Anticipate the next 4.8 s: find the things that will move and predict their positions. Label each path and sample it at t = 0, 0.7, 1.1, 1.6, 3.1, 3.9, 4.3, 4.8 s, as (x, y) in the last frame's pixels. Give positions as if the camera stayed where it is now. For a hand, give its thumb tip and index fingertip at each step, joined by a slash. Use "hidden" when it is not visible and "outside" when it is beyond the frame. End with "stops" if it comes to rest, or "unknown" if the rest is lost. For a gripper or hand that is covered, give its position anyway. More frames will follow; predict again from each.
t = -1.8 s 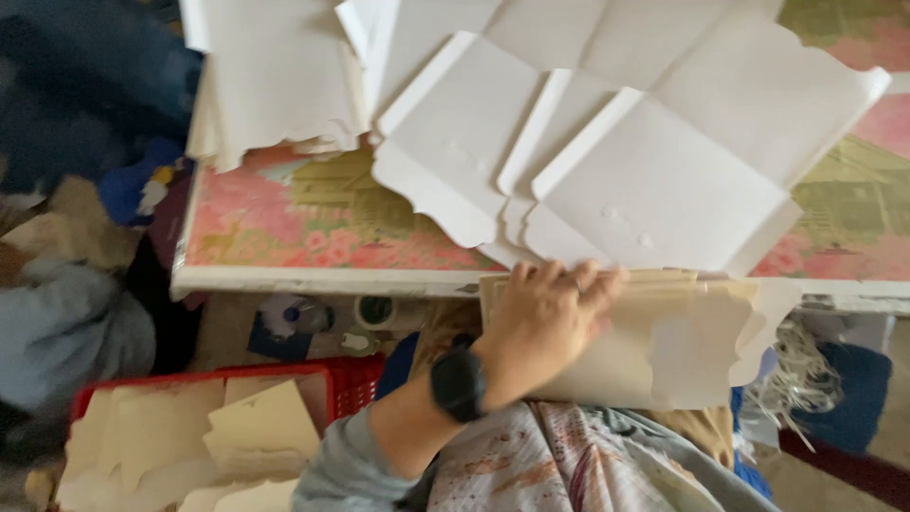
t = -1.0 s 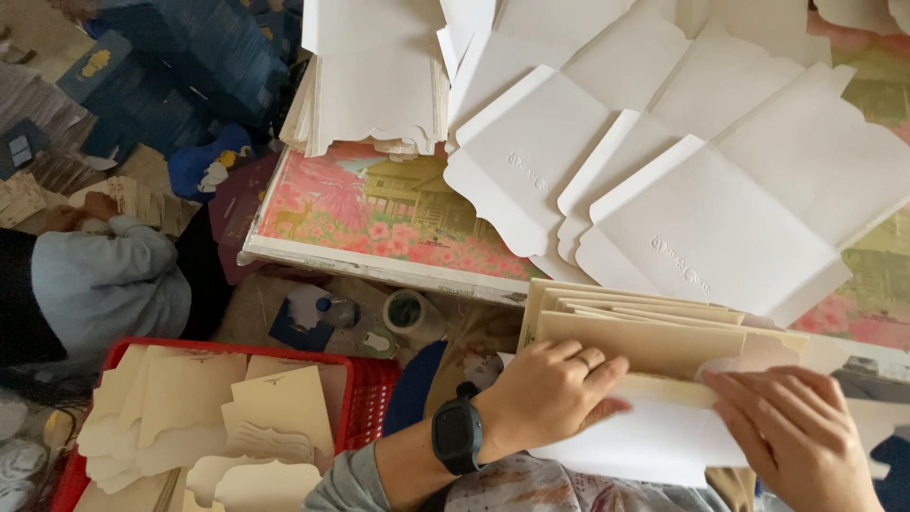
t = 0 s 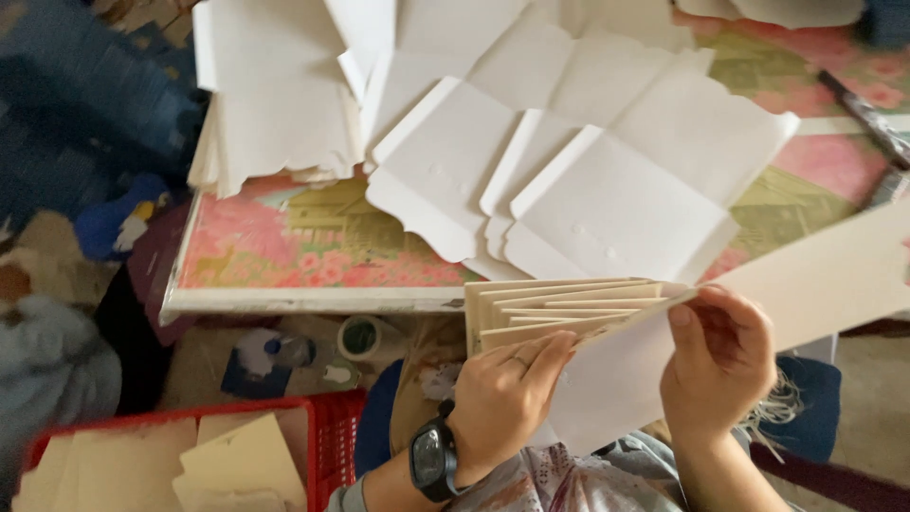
stack of folded cream envelopes: (562, 310) (536, 305) (569, 309) (605, 313) (651, 300) stops
cream and white envelope blank: (668, 348) (719, 344) (729, 408) (743, 427) (682, 389) (587, 379) (644, 382) (599, 350)
left hand: (569, 358)/(573, 334) (541, 322)/(565, 297) (546, 324)/(592, 319) (585, 365)/(603, 346) (628, 372)/(610, 308) (566, 363)/(596, 327) (538, 387)/(550, 372) (494, 365)/(498, 357)

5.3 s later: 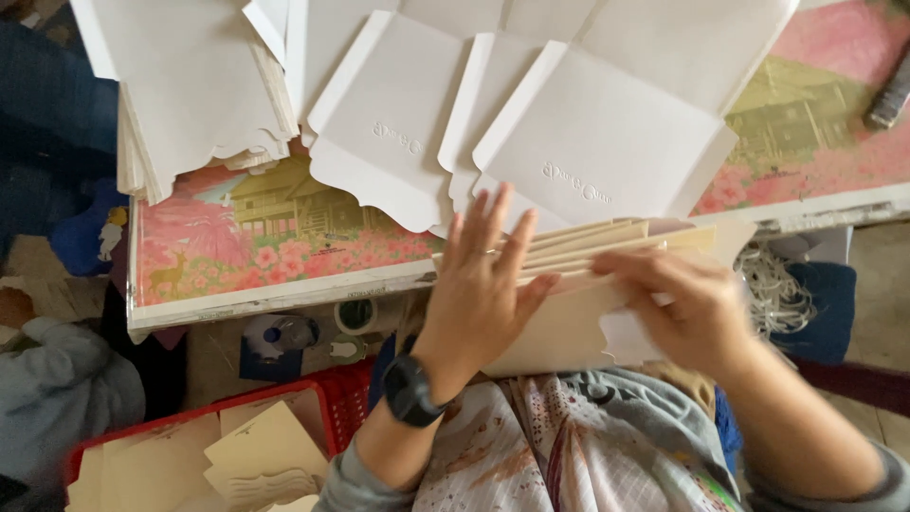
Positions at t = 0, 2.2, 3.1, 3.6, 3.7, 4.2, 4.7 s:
cream and white envelope blank: (633, 100) hidden (614, 375) (603, 373) (605, 376) (703, 285) (701, 293)
left hand: (557, 278)/(529, 227) (535, 229)/(525, 214) (524, 346)/(550, 327) (569, 346)/(565, 327) (569, 349)/(569, 334) (574, 300)/(570, 277) (594, 305)/(589, 282)

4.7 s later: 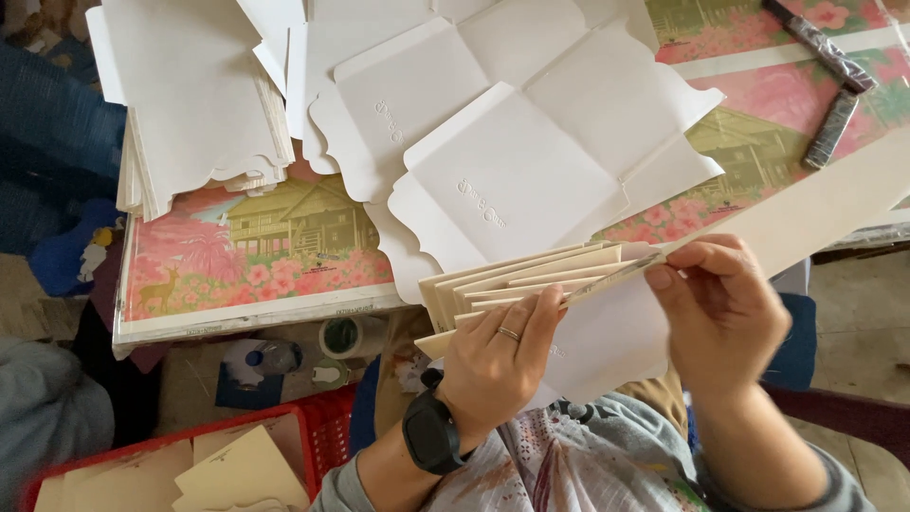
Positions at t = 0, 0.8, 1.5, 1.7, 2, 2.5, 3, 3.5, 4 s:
cream and white envelope blank: (654, 299) (608, 382) (678, 389) (683, 381) (681, 384) (562, 362) (538, 395) (510, 409) (562, 373)
left hand: (563, 313)/(557, 290) (541, 323)/(545, 305) (549, 406)/(528, 396) (547, 382)/(522, 391) (556, 382)/(535, 333) (452, 334)/(404, 294) (589, 397)/(573, 321) (539, 405)/(547, 335) (480, 385)/(480, 370)
right hand: (671, 259)/(687, 270) (658, 294)/(657, 259) (750, 275)/(748, 269) (752, 276)/(751, 273) (771, 320)/(758, 313) (714, 292)/(722, 262) (608, 341)/(595, 325) (577, 364)/(574, 324) (670, 378)/(630, 333)

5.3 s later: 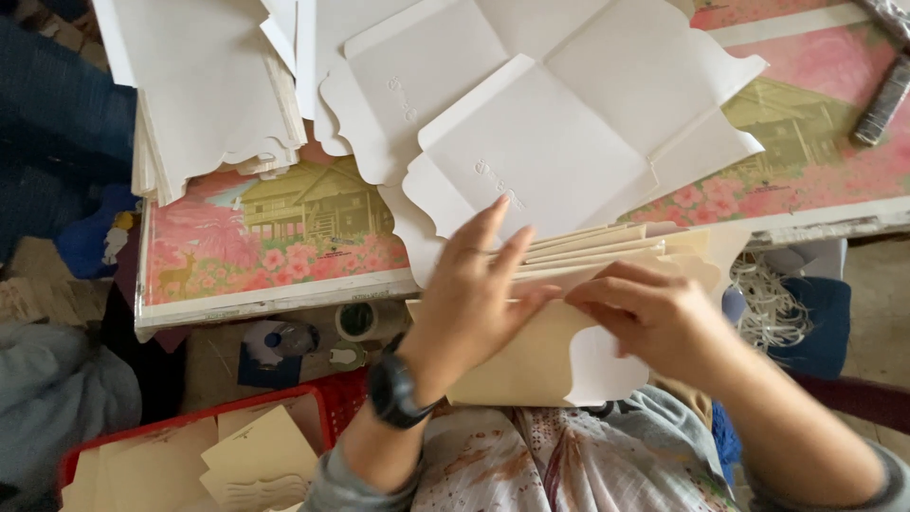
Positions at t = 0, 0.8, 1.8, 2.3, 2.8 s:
stack of folded cream envelopes: (597, 253) (603, 326) (580, 311) (580, 311) (569, 324)
cream and white envelope blank: (547, 356) (542, 385) (524, 365) (524, 365) hidden
cream and white envelope blank: (583, 121) (548, 133) hidden hidden (734, 283)
left hand: (553, 297)/(531, 246) (587, 337)/(539, 293) (517, 219)/(501, 172) (495, 267)/(501, 200) (552, 231)/(549, 220)
right hand: (599, 296)/(587, 295) (560, 237)/(553, 225) unknown

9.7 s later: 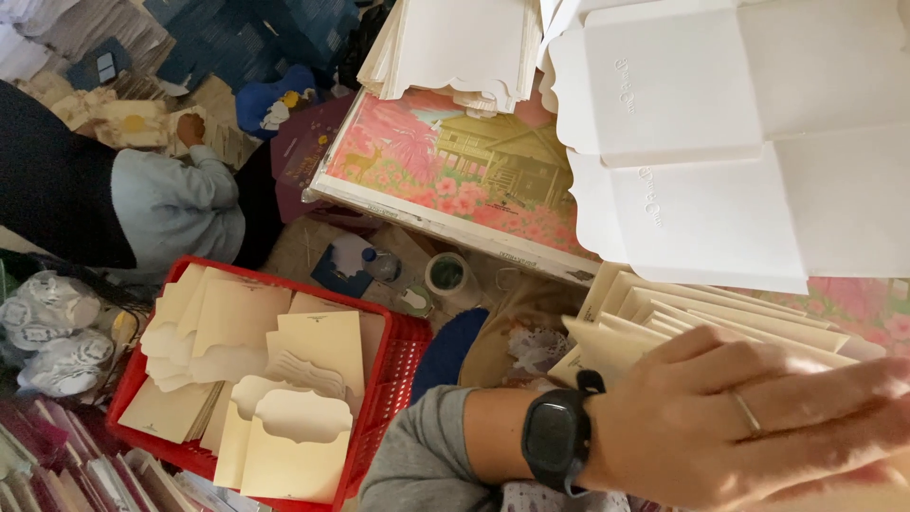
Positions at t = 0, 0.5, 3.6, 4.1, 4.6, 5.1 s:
stack of folded cream envelopes: (697, 316) (697, 316) hidden hidden (447, 251) (185, 357)
cream and white envelope blank: (668, 363) (762, 424) hidden hidden hidden hidden
red plastic basket of envelopes: (267, 381) (267, 381) (261, 374) (268, 373) (207, 374) (207, 374)
left hand: (885, 473)/outside (658, 370)/(672, 359) (404, 361)/(377, 359) (404, 386)/(397, 401) (408, 314)/(411, 273) (204, 401)/(219, 397)

